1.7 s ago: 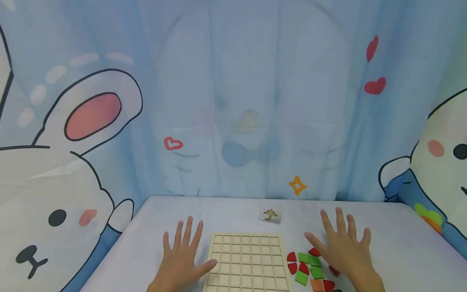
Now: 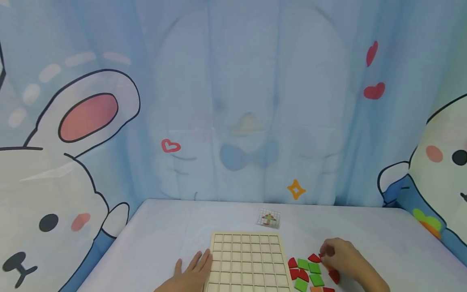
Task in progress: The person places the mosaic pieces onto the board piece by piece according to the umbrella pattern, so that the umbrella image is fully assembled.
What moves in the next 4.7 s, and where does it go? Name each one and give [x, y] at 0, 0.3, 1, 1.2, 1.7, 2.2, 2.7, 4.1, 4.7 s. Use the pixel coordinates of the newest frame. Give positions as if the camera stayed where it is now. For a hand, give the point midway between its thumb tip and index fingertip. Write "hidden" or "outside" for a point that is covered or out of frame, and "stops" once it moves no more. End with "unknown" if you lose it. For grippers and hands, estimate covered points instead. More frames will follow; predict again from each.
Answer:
small red triangle tile: hidden [322, 254] [314, 239] [301, 232] [259, 222] [247, 237] [247, 247] stops
right hand: [331, 255] [330, 254] [322, 233] [310, 225] [270, 216] [259, 231] [257, 240] [285, 221] [317, 240]

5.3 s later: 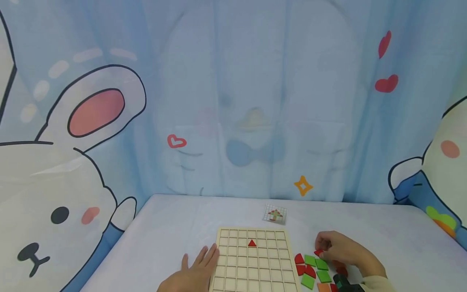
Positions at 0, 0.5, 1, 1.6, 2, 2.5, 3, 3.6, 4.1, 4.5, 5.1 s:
red quarter-circle tile: [319, 252] [319, 247] [317, 245] [306, 236] [286, 231] [266, 228] [244, 240] [242, 248] stops
right hand: [327, 248] [328, 246] [325, 244] [314, 228] [298, 225] [278, 221] [257, 232] [255, 241] [257, 243] stops

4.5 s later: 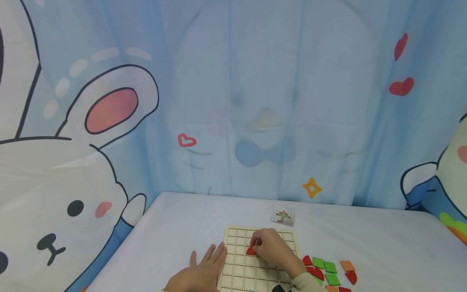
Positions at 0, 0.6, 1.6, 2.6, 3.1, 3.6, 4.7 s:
green square tile: [330, 267] [330, 267] [330, 267] [330, 267] [330, 267] [330, 265] [318, 241]
right hand: [264, 245] [264, 245] [271, 224] [343, 236] [338, 260] [339, 260] [328, 233]

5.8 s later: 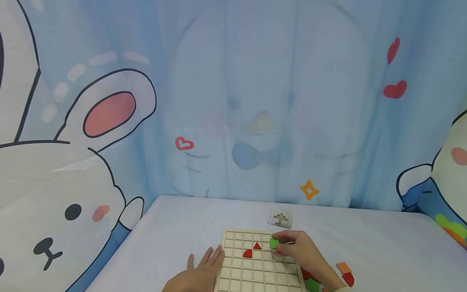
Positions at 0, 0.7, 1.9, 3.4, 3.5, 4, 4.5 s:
green square tile: [274, 243] [262, 247] [257, 252] stops
right hand: [286, 238] [274, 242] [271, 246] [283, 235] [288, 232] [311, 235] [315, 247]

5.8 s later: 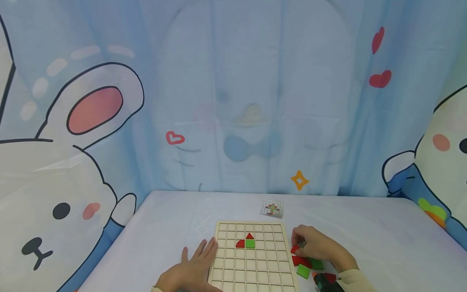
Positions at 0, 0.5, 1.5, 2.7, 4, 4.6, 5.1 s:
red quarter-circle tile: [295, 250] [294, 245] [291, 237] [272, 233] [261, 243] stops
right hand: [305, 245] [303, 243] [301, 233] [284, 228] [274, 237] stops

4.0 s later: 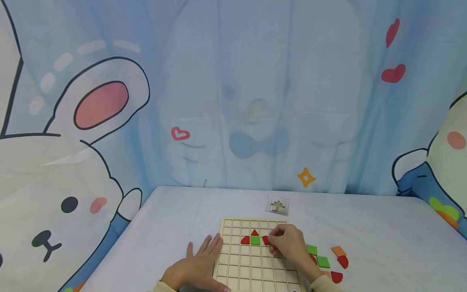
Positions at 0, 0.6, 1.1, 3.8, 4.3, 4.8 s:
red quarter-circle tile: [343, 261] [343, 261] [343, 261] hidden [349, 251] [331, 231]

